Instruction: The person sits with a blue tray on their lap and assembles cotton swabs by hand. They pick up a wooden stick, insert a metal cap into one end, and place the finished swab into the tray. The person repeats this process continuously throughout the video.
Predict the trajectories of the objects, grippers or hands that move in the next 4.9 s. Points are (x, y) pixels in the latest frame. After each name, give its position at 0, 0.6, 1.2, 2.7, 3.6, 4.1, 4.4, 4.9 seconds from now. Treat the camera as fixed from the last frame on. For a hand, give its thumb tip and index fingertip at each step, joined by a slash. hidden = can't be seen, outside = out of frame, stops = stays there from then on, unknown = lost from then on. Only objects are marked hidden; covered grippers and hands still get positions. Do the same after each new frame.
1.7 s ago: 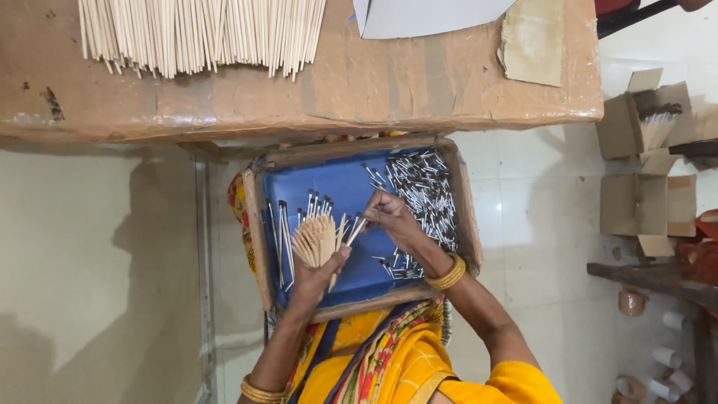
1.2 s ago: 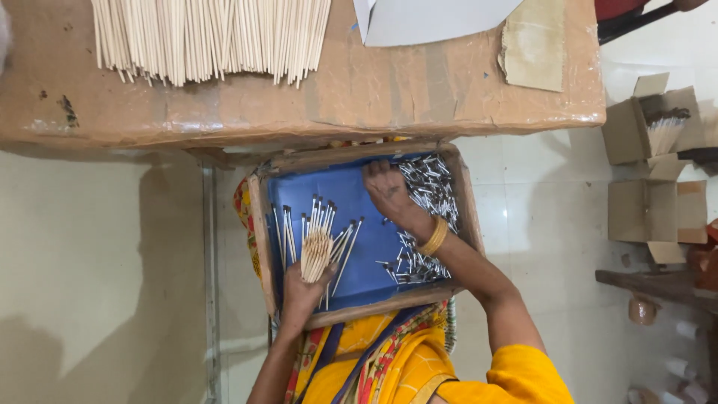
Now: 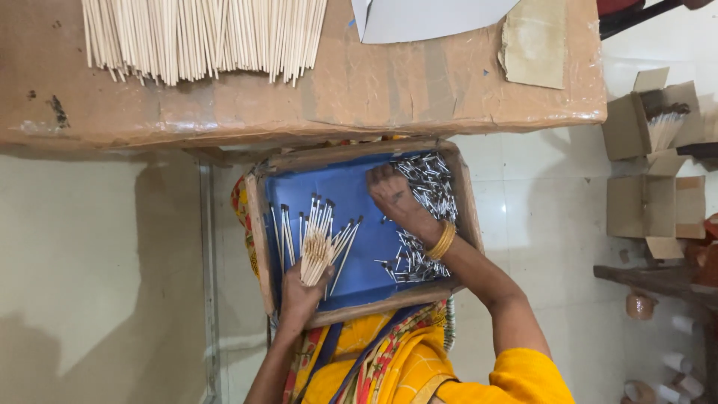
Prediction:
bundle of wooden sticks: (315, 258) (321, 246) (315, 259) (316, 258) (323, 248) (322, 248) (335, 258) (309, 253)
left hand: (332, 268)/(324, 258) (347, 252)/(342, 242) (330, 270)/(324, 259) (330, 269)/(323, 260) (350, 256)/(341, 242) (351, 258)/(345, 248) (332, 269)/(328, 249) (332, 260)/(327, 251)
right hand: (380, 184)/(380, 177) (368, 210)/(368, 215) (377, 192)/(375, 185) (385, 195)/(383, 182) (369, 216)/(370, 220) (370, 223)/(375, 222) (362, 212)/(360, 214) (372, 187)/(373, 183)

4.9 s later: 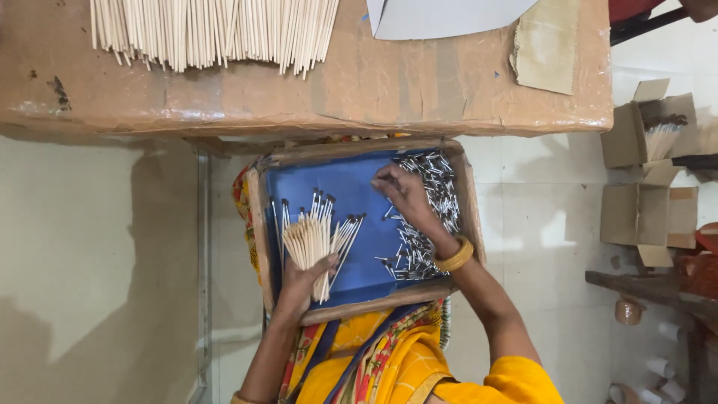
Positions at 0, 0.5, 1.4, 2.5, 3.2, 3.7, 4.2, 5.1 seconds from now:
bundle of wooden sticks: (311, 249) (321, 244) (341, 260) (324, 241) (313, 254) (321, 242) (337, 259) (323, 241)
left hand: (333, 257)/(328, 248) (349, 250)/(346, 246) (333, 272)/(331, 245) (352, 249)/(346, 241) (328, 269)/(323, 262) (344, 251)/(344, 241) (334, 270)/(331, 247) (347, 246)/(348, 240)
right hand: (377, 184)/(378, 180) (372, 209)/(375, 211) (371, 205)/(368, 204) (376, 206)/(376, 210) (384, 183)/(386, 181) (377, 203)/(375, 206) (365, 215)/(368, 217) (382, 201)/(380, 203)

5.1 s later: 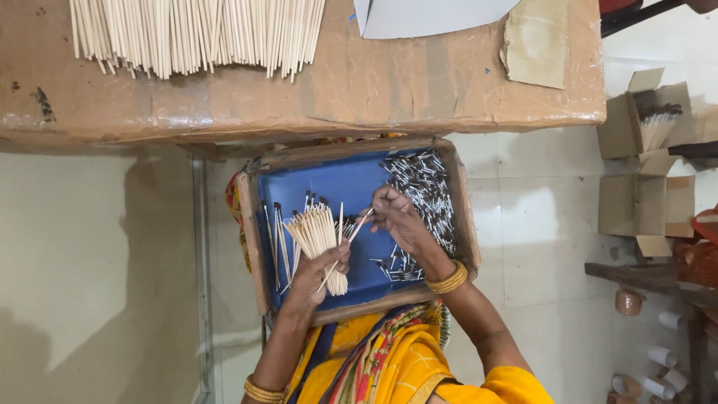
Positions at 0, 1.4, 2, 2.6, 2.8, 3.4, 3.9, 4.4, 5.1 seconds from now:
bundle of wooden sticks: (320, 242) (311, 251) (321, 246) (352, 266) (325, 253) (321, 246) (343, 261) (306, 256) (324, 245)
bunch of metal-capped sticks: (313, 203) (313, 203) (313, 203) (310, 238) (296, 232) (283, 227) stops
left hand: (344, 247)/(345, 241) (334, 257)/(330, 245) (349, 253)/(346, 245) (339, 282)/(340, 255) (330, 266)/(321, 249) (346, 248)/(344, 244) (344, 266)/(339, 254) (326, 264)/(324, 260) (345, 251)/(342, 245)
right hand: (378, 201)/(376, 202) (370, 186)/(372, 182) (368, 212)/(372, 214) (391, 192)/(387, 184) (382, 186)/(382, 183) (375, 203)/(375, 204) (366, 223)/(367, 229) (380, 184)/(384, 176) (373, 205)/(372, 210)

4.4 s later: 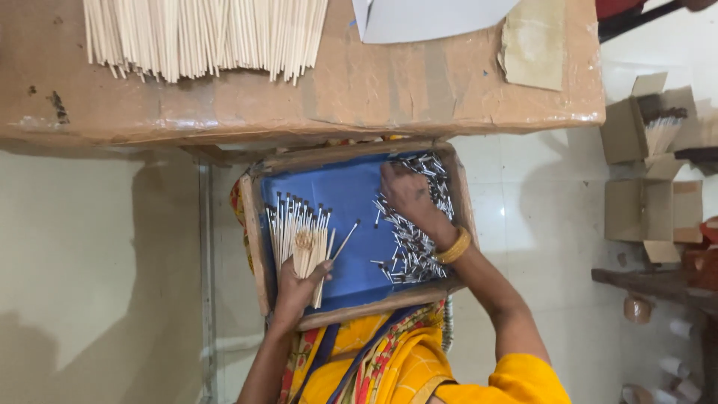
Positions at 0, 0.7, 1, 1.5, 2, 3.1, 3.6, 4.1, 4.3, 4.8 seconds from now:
bundle of wooden sticks: (309, 255) (327, 244) (347, 255) (331, 248) (310, 255) (303, 251) (304, 247) (317, 245) (333, 254) (310, 252)
wooden stick: hidden (348, 246) (362, 233) (356, 242) (344, 252) (344, 252) (344, 252) hidden hidden hidden
wooden stick: hidden hidden hidden hidden hidden hidden hidden (341, 248) (352, 235) (344, 251)
left hand: (328, 263)/(326, 259) (348, 250)/(344, 244) (355, 261)/(349, 248) (350, 260)/(341, 249) (328, 266)/(323, 262) (323, 253)/(320, 245) (327, 247)/(324, 240) (339, 247)/(338, 243) (341, 263)/(340, 243) (327, 261)/(323, 254)
right hand: (383, 184)/(387, 176) (376, 205)/(375, 210) (369, 220)/(369, 224) (369, 220)/(371, 222) (389, 184)/(390, 176) (352, 167)/(360, 173) (338, 193)/(340, 186) (366, 201)/(368, 204) (360, 214)/(363, 217) (384, 185)/(373, 179)

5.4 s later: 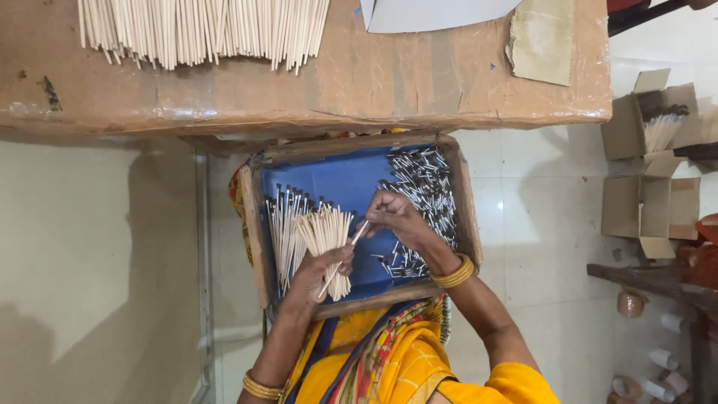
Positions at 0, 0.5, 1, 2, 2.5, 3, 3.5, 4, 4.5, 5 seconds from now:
bundle of wooden sticks: (329, 244) (319, 248) (310, 251) (317, 244) (324, 241) (312, 250) (314, 243) (319, 245) (344, 261) (306, 249)
wooden stick: hidden hidden hidden hidden hidden hidden (340, 249) (349, 239) (353, 234) (341, 251)
left hand: (348, 250)/(347, 241) (333, 255)/(324, 244) (331, 258)/(328, 248) (339, 250)/(337, 241) (347, 242)/(345, 240) (330, 261)/(326, 257) (338, 246)/(340, 239) (346, 251)/(341, 244) (342, 267)/(338, 253) (322, 258)/(318, 254)
right hand: (372, 209)/(373, 212) (383, 192)/(386, 189) (383, 176)/(386, 172) (371, 191)/(372, 186) (372, 206)/(372, 210) (375, 180)/(372, 171) (371, 197)/(370, 201) (362, 214)/(362, 217) (359, 217)/(360, 223) (384, 187)/(378, 175)

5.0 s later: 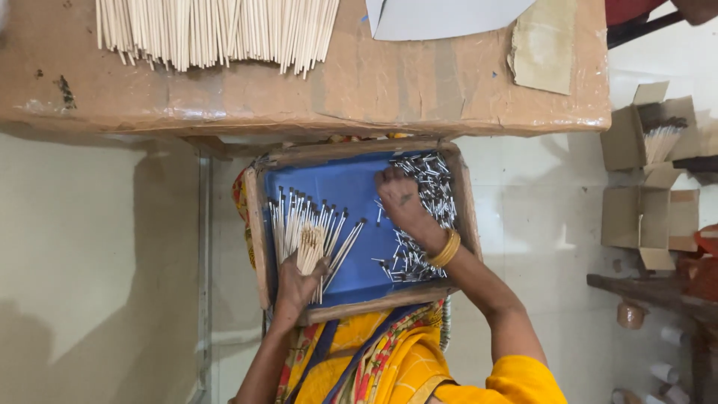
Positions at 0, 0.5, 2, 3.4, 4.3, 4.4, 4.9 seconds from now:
bundle of wooden sticks: (310, 250) (317, 245) (322, 243) (324, 242) (326, 248) (339, 256) (312, 250)
wooden stick: hidden hidden hidden (348, 248) (354, 242) (356, 235) (349, 253)
left hand: (326, 259)/(322, 256) (339, 249)/(334, 242) (346, 247)/(347, 242) (345, 246)/(346, 240) (349, 257)/(346, 255) (342, 265)/(339, 247) (331, 257)/(328, 251)
right hand: (389, 190)/(382, 179) (371, 197)/(369, 201) (372, 208)/(375, 210) (380, 199)/(377, 203) (367, 218)/(370, 220) (364, 220)/(363, 224) (369, 194)/(371, 189)

